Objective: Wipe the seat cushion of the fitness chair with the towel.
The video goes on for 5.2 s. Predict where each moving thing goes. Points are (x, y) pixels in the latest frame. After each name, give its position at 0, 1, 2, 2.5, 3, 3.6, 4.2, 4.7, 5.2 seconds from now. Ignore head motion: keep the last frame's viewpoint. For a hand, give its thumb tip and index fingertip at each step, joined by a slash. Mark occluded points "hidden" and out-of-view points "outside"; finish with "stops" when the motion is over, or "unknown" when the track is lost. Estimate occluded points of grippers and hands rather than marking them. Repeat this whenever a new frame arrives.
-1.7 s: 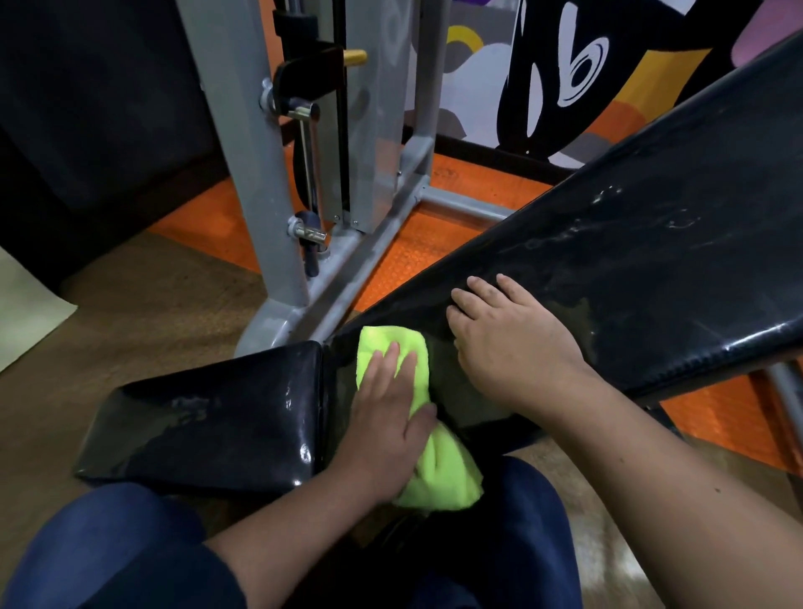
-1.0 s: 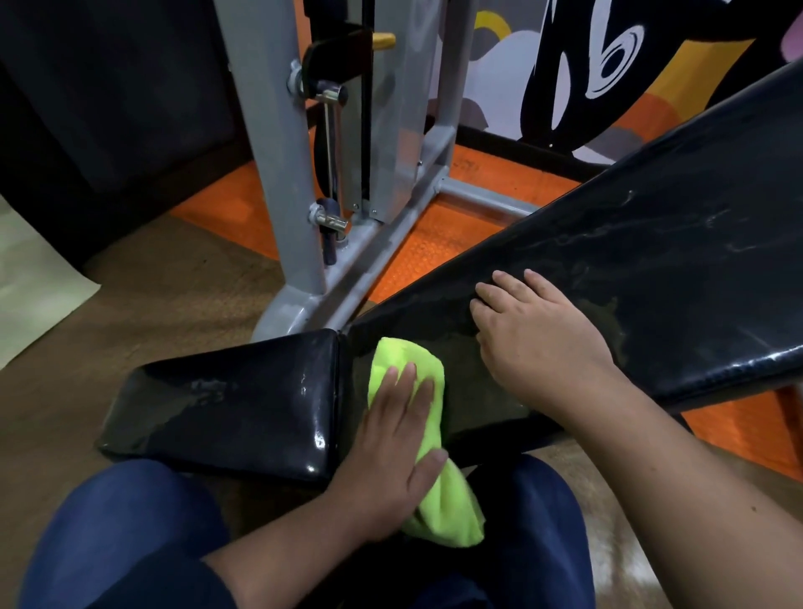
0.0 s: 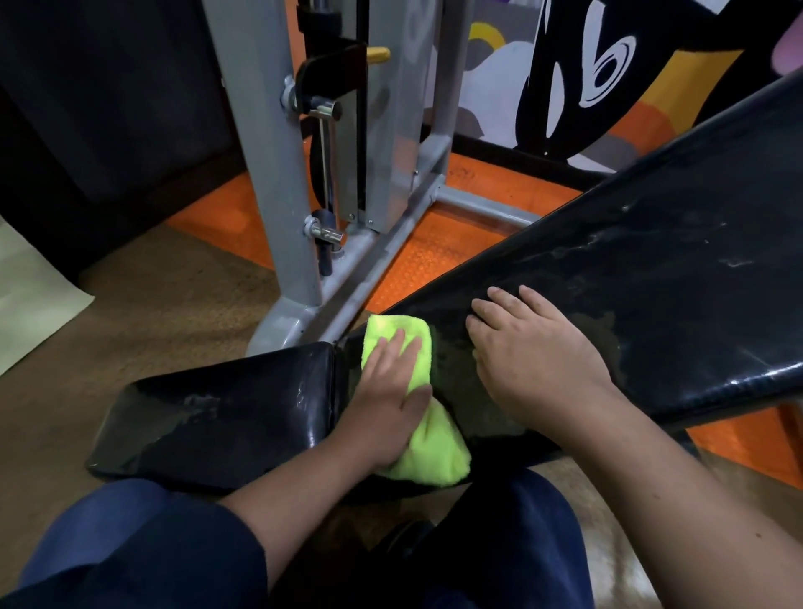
neon yellow-green towel: (414, 403) (411, 360) (391, 346) (387, 349) (378, 358) (370, 375) (368, 384) (378, 401) (382, 417)
left hand: (427, 380)/(420, 332) (425, 339)/(414, 298) (408, 327)/(403, 292) (403, 328)/(396, 296) (394, 332)/(385, 300) (385, 355)/(380, 318) (382, 363)/(377, 323) (391, 383)/(389, 338) (395, 398)/(391, 349)
right hand: (484, 346)/(479, 321) (484, 352)/(480, 322) (486, 350)/(483, 322) (487, 347)/(484, 323) (483, 351)/(479, 323) (438, 347)/(433, 303) stops

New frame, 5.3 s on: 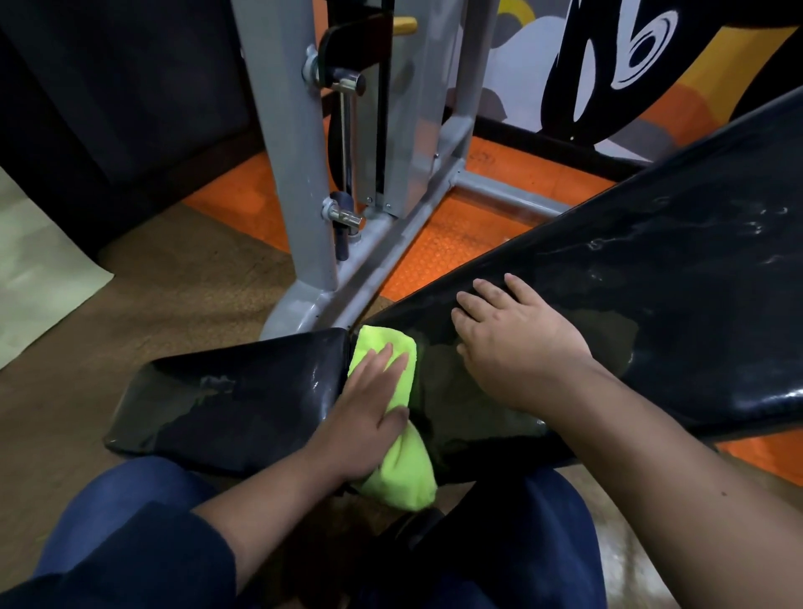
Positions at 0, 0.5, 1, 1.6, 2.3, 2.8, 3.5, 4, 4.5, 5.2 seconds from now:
neon yellow-green towel: (390, 418) (398, 442) (389, 447) (384, 457) (374, 471) (352, 456) (358, 431) (348, 427) (355, 417) (353, 384)
left hand: (404, 405)/(406, 349) (411, 429)/(409, 369) (406, 428)/(391, 372) (398, 441)/(386, 380) (381, 464)/(387, 392) (358, 447)/(374, 379) (366, 419)/(381, 353) (359, 412)/(377, 353) (366, 403)/(383, 345) (368, 370)/(377, 319)
right hand: (459, 335)/(452, 298) (459, 335)/(452, 298) (459, 334)/(451, 297) (459, 334)/(451, 298) (456, 337)/(451, 301) (405, 378)/(399, 355) (397, 377)/(387, 349) (397, 378)/(387, 351) (396, 380)/(385, 348) (394, 371)/(384, 349)

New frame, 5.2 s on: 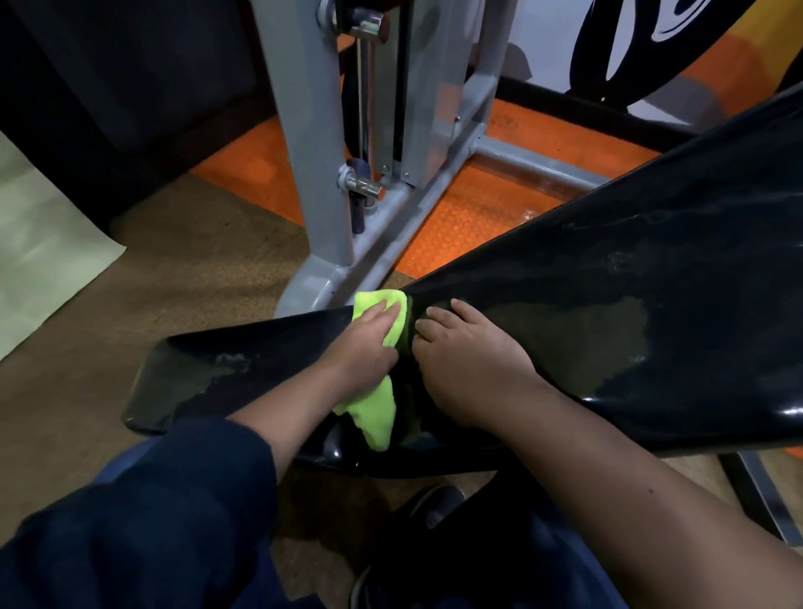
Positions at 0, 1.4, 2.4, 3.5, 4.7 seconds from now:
neon yellow-green towel: (373, 367) (380, 338) (317, 354) (311, 368) (316, 402)
left hand: (388, 352)/(397, 298) (391, 316)/(404, 272) (339, 343)/(360, 313) (335, 358)/(354, 328) (338, 398)/(366, 367)
right hand: (419, 355)/(407, 331) (418, 360)/(407, 335) (416, 360)/(407, 337) (399, 351)/(391, 340) (398, 351)/(391, 339)

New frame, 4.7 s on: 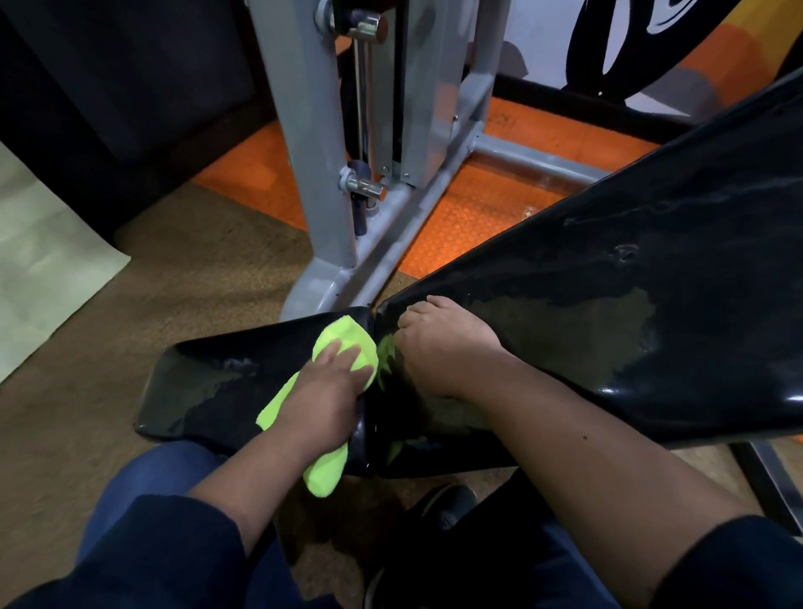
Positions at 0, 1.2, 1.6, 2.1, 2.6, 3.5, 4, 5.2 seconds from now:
neon yellow-green towel: (325, 403) (312, 445) (307, 444) (286, 494) (278, 512) (272, 455) (282, 446) (272, 384)
left hand: (347, 398)/(373, 367) (345, 438)/(364, 412) (324, 442)/(352, 413) (297, 488)/(339, 454) (290, 516)/(336, 479) (280, 451)/(311, 416) (290, 444)/(324, 411) (286, 372)/(313, 342)

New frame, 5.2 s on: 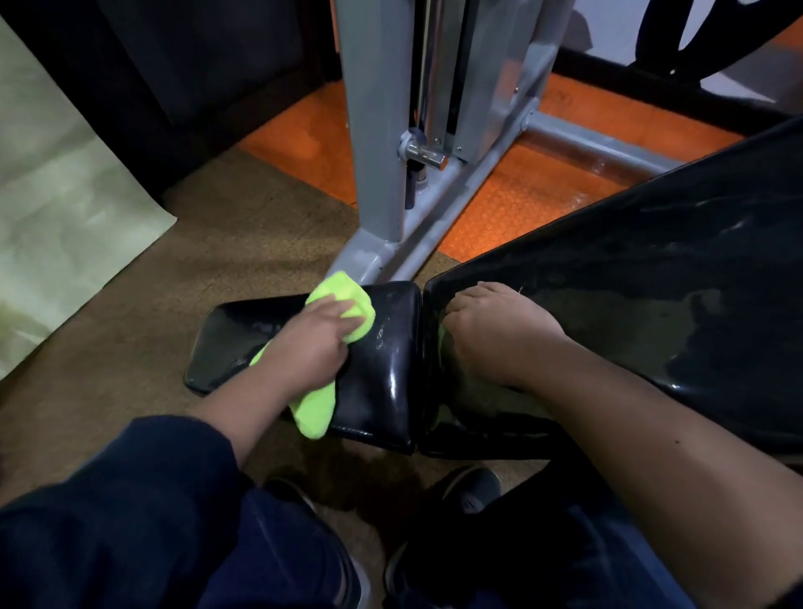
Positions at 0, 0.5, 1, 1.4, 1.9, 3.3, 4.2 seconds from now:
neon yellow-green towel: (319, 352) (326, 348) (305, 330) (311, 337) (288, 338) (288, 366) (279, 394)
left hand: (333, 341)/(360, 313) (347, 335)/(374, 306) (328, 314)/(346, 285) (330, 321)/(351, 293) (310, 327)/(327, 298) (306, 361)/(326, 330) (290, 392)/(318, 359)

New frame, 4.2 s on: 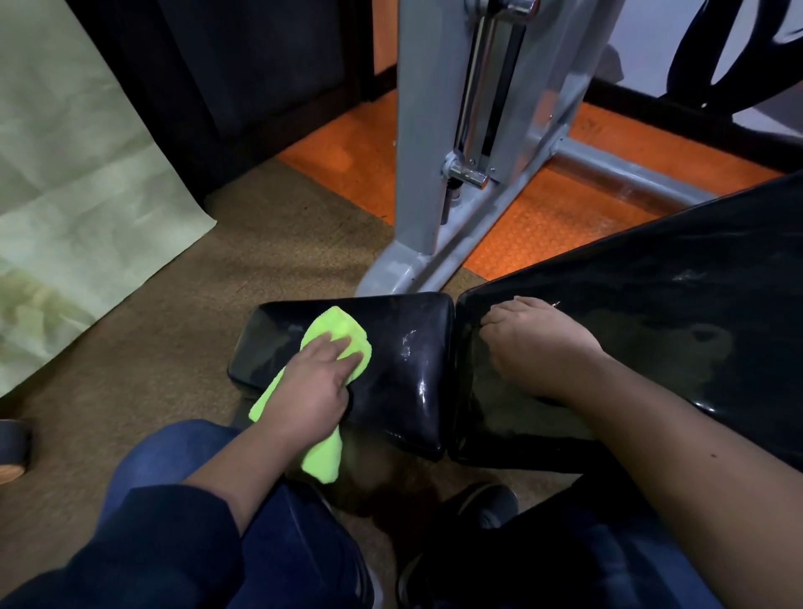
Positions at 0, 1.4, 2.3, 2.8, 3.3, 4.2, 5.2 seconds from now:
neon yellow-green towel: (317, 390) (298, 418) (293, 384) (289, 366) (291, 366) (289, 352) (296, 336)
left hand: (329, 389)/(355, 360) (306, 405)/(337, 369) (309, 379)/(332, 342) (308, 355)/(330, 324) (309, 357)/(333, 328) (306, 340)/(328, 313) (317, 325)/(335, 297)
right hand: (492, 342)/(480, 337) (389, 392)/(388, 339) (377, 391)/(380, 340) stops

